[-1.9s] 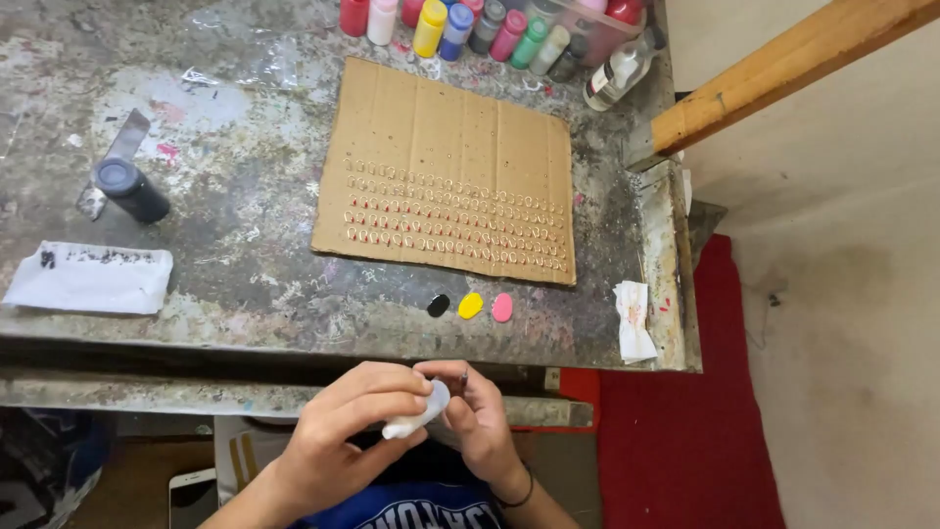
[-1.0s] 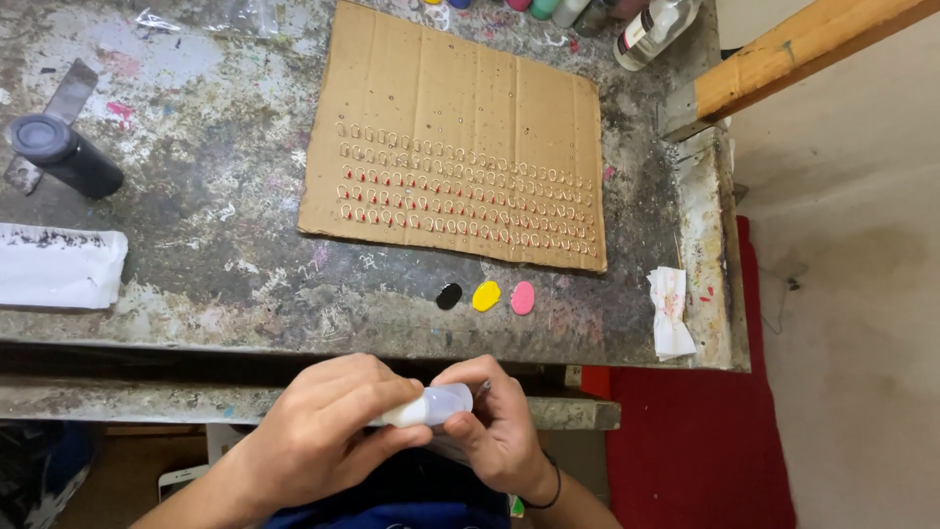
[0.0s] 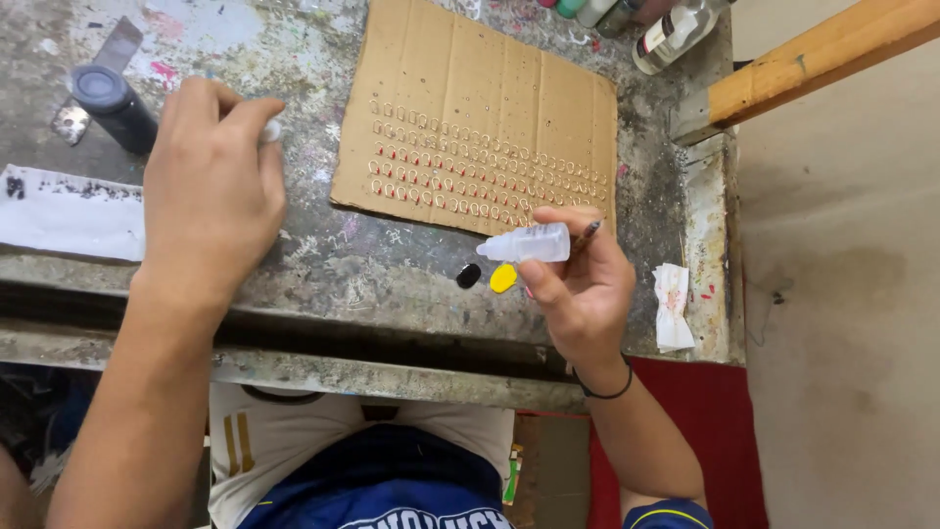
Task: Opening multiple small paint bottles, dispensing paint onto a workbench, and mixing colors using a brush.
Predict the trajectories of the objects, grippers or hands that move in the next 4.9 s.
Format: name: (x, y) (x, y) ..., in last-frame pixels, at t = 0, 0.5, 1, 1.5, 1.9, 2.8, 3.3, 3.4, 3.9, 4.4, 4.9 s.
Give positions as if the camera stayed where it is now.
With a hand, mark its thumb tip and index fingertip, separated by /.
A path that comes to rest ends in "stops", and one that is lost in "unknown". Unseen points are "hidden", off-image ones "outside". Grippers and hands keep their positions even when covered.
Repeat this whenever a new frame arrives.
small clear dropper bottle: (527, 244) (511, 235) (492, 242) (461, 250) (454, 251) (451, 252) (453, 252) (452, 253) (456, 250) (466, 255) (460, 259)
white dropper bottle cap: (270, 131) (264, 117) (257, 103) (257, 103) (257, 103) (257, 103) (257, 103) (257, 103) (257, 103) hidden hidden
thin wooden paintbrush: (583, 238) (557, 224) (525, 235) (493, 246) (484, 249) (482, 250) (483, 251) (482, 252) (491, 250) (506, 256) (494, 256)
left hand: (270, 139)/(275, 103) (296, 122)/(289, 84) (443, 307)/(425, 271) (431, 272)/(436, 229) (442, 277)/(447, 238) (440, 274)/(444, 238) (439, 273)/(446, 238) (438, 273)/(445, 237) (415, 262)/(431, 212) (255, 133)/(281, 50) (247, 122)/(275, 55)
right hand: (526, 263)/(539, 219) (504, 252)/(524, 212) (483, 258)/(502, 217) (449, 267)/(469, 234) (446, 265)/(459, 242) (443, 260)/(457, 245) (443, 262)/(457, 246) (442, 261)/(456, 246) (446, 266)/(467, 238) (457, 268)/(482, 246) (447, 276)/(473, 251)

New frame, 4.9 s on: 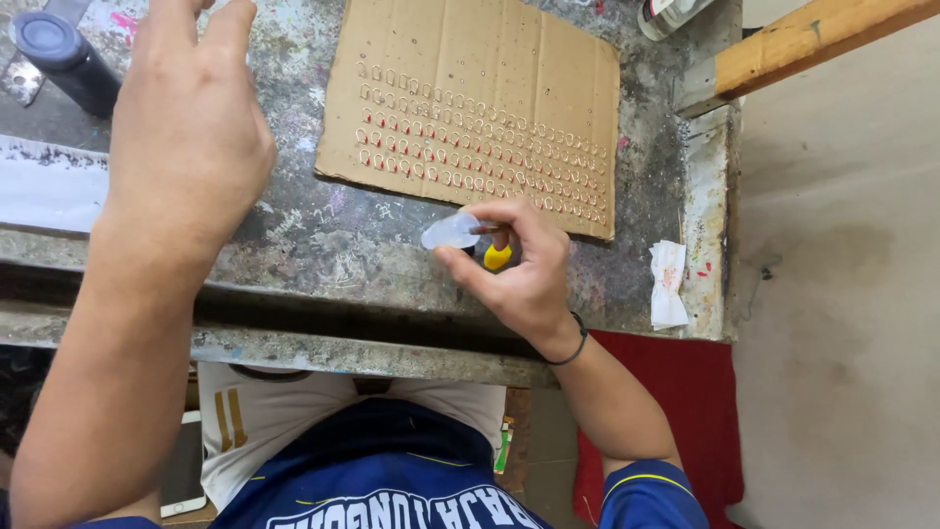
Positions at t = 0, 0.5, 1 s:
small clear dropper bottle: (452, 232) (486, 221) (500, 221)
thin wooden paintbrush: (488, 229) (532, 227) (557, 235)
left hand: (217, 79)/(246, 2) (264, 80)/(250, 28) (353, 138)/(356, 109)
right hand: (438, 250)/(466, 224) (493, 243)/(511, 209) (505, 246)/(531, 211)

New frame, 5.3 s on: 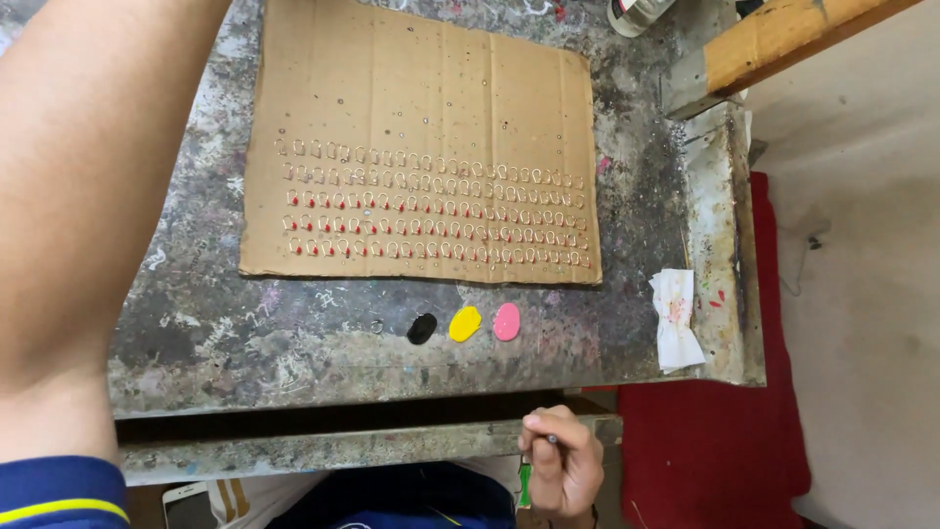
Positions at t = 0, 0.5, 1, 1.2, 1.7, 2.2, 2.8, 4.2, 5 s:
red paint bottle: hidden hidden (434, 201) (487, 459) (455, 455) (457, 471) (339, 378) (340, 335) (342, 336)
pinkish-red paint bottle cap: hidden hidden (441, 119) (510, 451) (495, 452) (502, 472) (588, 313) (552, 298) (552, 298)
thin wooden paintbrush: (549, 439) (549, 426) (613, 451) (567, 455) (522, 460) (527, 474) hidden (435, 369) (426, 352)
right hand: (543, 441)/(528, 417) (541, 430)/(527, 408) (576, 454)/(573, 435) (522, 506)/(519, 402) (489, 477)/(495, 428) (506, 490)/(499, 453) (585, 328)/(603, 315) (409, 357)/(410, 353) (392, 339)/(389, 343)

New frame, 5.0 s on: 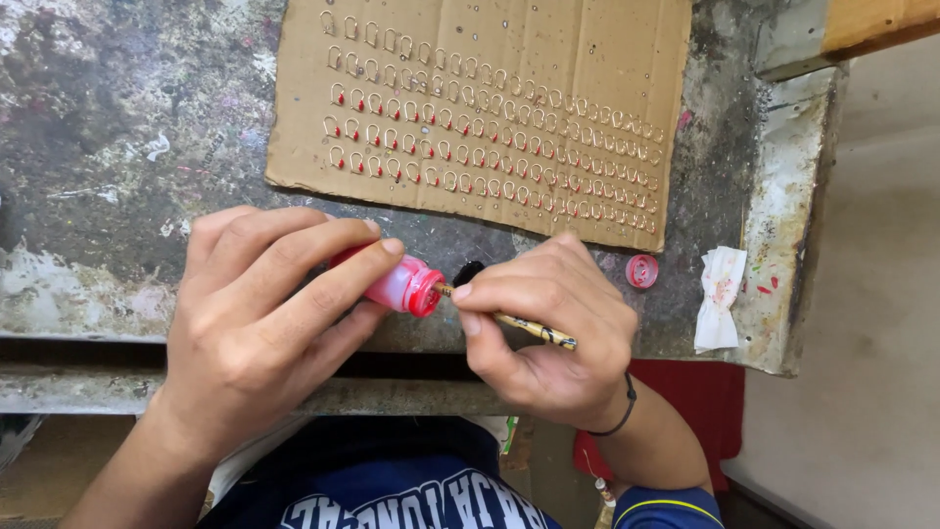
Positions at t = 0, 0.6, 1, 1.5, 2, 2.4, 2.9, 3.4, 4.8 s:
red paint bottle: (397, 282) (389, 268) (388, 268) (387, 269) (393, 272) (394, 272) (391, 265) (389, 263) (402, 403)
thin wooden paintbrush: (507, 316) (548, 287) (525, 280) (527, 286) (526, 313) (509, 303) (531, 288) (531, 277) (498, 302)
left hand: (384, 281)/(392, 249) (376, 269)/(381, 237) (377, 272)/(377, 234) (373, 267)/(373, 234) (374, 265)/(380, 241) (381, 271)/(384, 241) (378, 264)/(377, 234) (375, 264)/(375, 231) (401, 412)/(399, 374)
right hand: (465, 295)/(462, 299) (540, 281)/(538, 281) (506, 273)/(506, 273) (508, 277)/(508, 277) (497, 308)/(501, 297) (476, 292)/(477, 288) (509, 285)/(505, 276) (516, 268)/(515, 271) (508, 310)/(514, 307)

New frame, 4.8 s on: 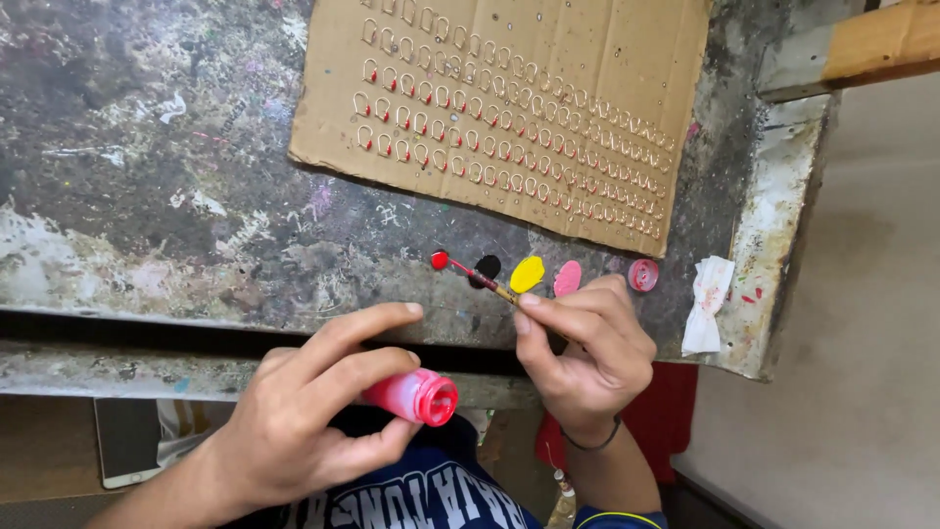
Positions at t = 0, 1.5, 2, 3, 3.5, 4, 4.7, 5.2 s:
right hand: (520, 305)/(529, 302) (508, 301)/(511, 299) (511, 299)/(514, 297) (511, 299)/(518, 294) (498, 307)/(502, 304) stops

